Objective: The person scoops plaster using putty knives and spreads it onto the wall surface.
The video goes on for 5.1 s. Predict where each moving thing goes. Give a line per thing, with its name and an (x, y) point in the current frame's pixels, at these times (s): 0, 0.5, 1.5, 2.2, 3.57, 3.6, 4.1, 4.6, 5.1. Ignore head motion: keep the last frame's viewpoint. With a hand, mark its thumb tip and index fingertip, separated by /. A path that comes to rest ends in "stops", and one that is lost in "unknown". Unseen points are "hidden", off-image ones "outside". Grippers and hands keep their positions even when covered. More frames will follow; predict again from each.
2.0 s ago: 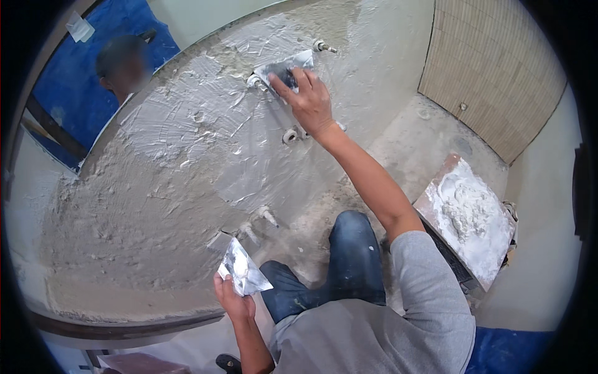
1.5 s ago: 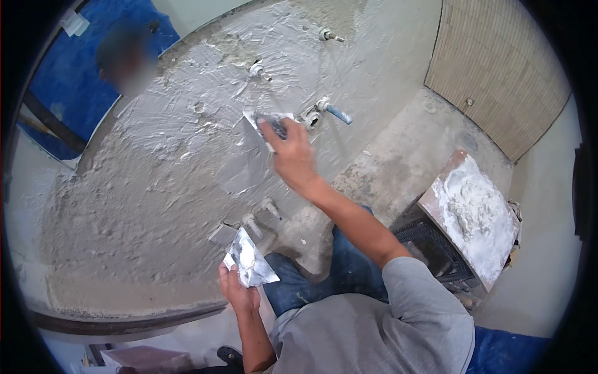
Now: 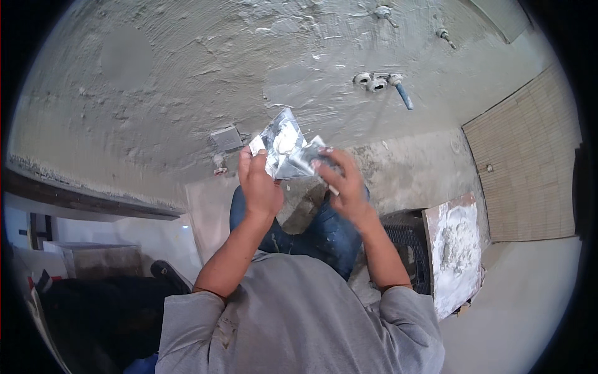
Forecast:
wide metal putty knife: (312, 157) (336, 157) (322, 184) (436, 27) (434, 20) (429, 17) (416, 38) (410, 25) (418, 40)
wide metal putty knife: (280, 145) (283, 151) (303, 129) (266, 169) (251, 184) (251, 184) (250, 187) (244, 190) (244, 191)
left hand: (261, 150)/(263, 140) (260, 143)/(265, 131) (286, 122)/(282, 111) (250, 168)/(252, 157) (235, 183)/(237, 170) (234, 183)/(236, 170) (233, 185)/(236, 173) (228, 188)/(230, 175) (228, 190)/(230, 177)
right hand: (333, 180)/(315, 163) (362, 175)/(330, 158) (335, 180)/(325, 172) (426, 43)/(435, 31) (422, 43)/(435, 21) (419, 42)/(431, 20) (415, 56)/(412, 34) (415, 45)/(398, 23) (412, 64)/(423, 45)

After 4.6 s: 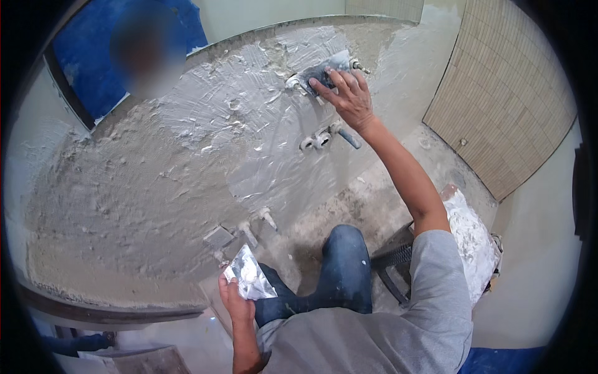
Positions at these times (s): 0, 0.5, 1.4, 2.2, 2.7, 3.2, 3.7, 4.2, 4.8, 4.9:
wide metal putty knife: (323, 75) (336, 84) (292, 234) (287, 232) (298, 258) (309, 194) (289, 102) (236, 131) (252, 115) (231, 127)
wide metal putty knife: (248, 276) (248, 277) (255, 249) (270, 238) (280, 227) (252, 266) (237, 279) stops
left hand: (234, 279)/(232, 268) (234, 281)/(233, 270) (240, 260)/(236, 252) (259, 219)/(258, 212) (275, 213)/(269, 210) (237, 267)/(236, 257) (222, 283)/(221, 274) stops
right hand: (335, 90)/(312, 80) (341, 109)/(342, 86) (299, 245)/(293, 228) (301, 242)/(291, 231) (307, 255)/(298, 250) (323, 195)/(313, 188) (272, 122)/(296, 104) (230, 157)/(245, 133) (245, 139)/(257, 113) (236, 152)/(243, 125)

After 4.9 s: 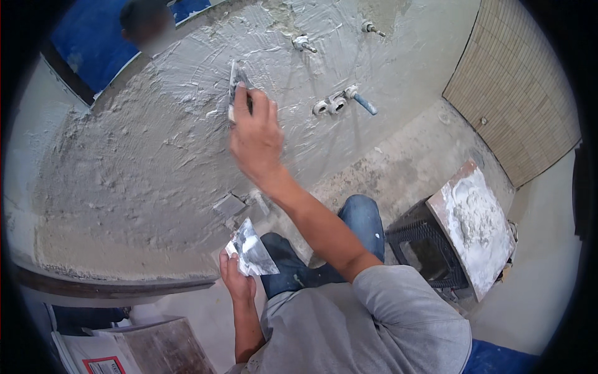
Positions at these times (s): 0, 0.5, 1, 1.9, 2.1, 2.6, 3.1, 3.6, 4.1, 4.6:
wide metal putty knife: (237, 90) (278, 102) (238, 72) (271, 133) (288, 163) (305, 195) (310, 177) (283, 144) (157, 90) (155, 90)
wide metal putty knife: (250, 251) (244, 258) (241, 260) (239, 262) (255, 237) (261, 210) (263, 159) (209, 219) (216, 253) (217, 253)
left hand: (234, 255)/(234, 243) (228, 261)/(228, 251) (226, 266)/(225, 254) (225, 268)/(223, 256) (239, 246)/(236, 234) (249, 218)/(244, 208) (245, 164)/(240, 156) (197, 234)/(191, 225) (205, 265)/(199, 257) (206, 264)/(201, 257)
right hand: (243, 116)/(250, 87) (262, 125)/(277, 104) (245, 101)/(230, 79) (284, 147)/(264, 138) (301, 174)/(291, 158) (331, 203)/(304, 192) (333, 191)/(305, 182) (297, 155)/(288, 140) (175, 108)/(146, 100) (172, 117)/(143, 107)

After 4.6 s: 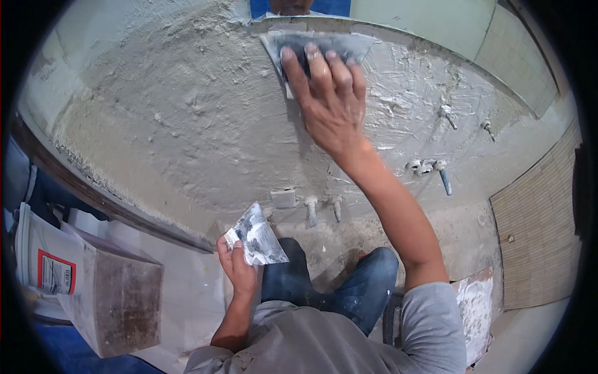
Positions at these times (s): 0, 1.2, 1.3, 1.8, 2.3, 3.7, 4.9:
wide metal putty knife: (310, 54) (379, 214) (407, 232) (476, 357) (457, 348) (482, 341) (490, 335)
wide metal putty knife: (254, 237) (230, 226) (263, 226) (296, 233) (305, 242) (398, 282) (468, 316)
left hand: (237, 242)/(235, 232) (216, 231)/(214, 219) (247, 230)/(250, 216) (287, 228)/(292, 217) (297, 235)/(299, 223) (393, 270)/(398, 261) (467, 306)/(466, 299)
right hand: (305, 90)/(290, 60) (394, 221)/(386, 207) (417, 238)/(413, 225) (483, 359)/(483, 355) (462, 348)/(462, 345) (488, 346)/(492, 340) (492, 341)/(496, 337)

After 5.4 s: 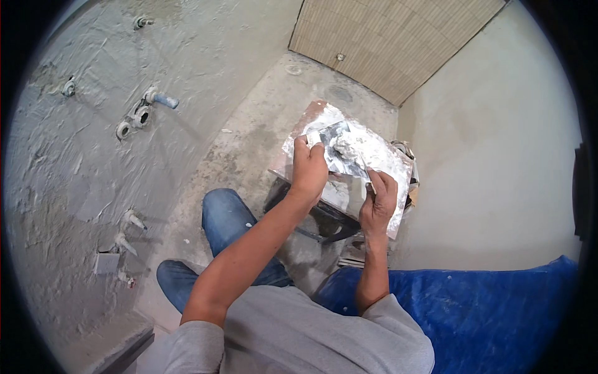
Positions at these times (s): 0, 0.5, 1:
wide metal putty knife: (363, 168) (375, 163) (387, 162)
wide metal putty knife: (336, 150) (344, 159) (316, 172)
left hand: (321, 143)/(317, 136) (327, 150)/(327, 142) (297, 163)/(299, 155)
right hand: (373, 189)/(371, 170) (390, 171)/(389, 166) (402, 159)/(397, 150)

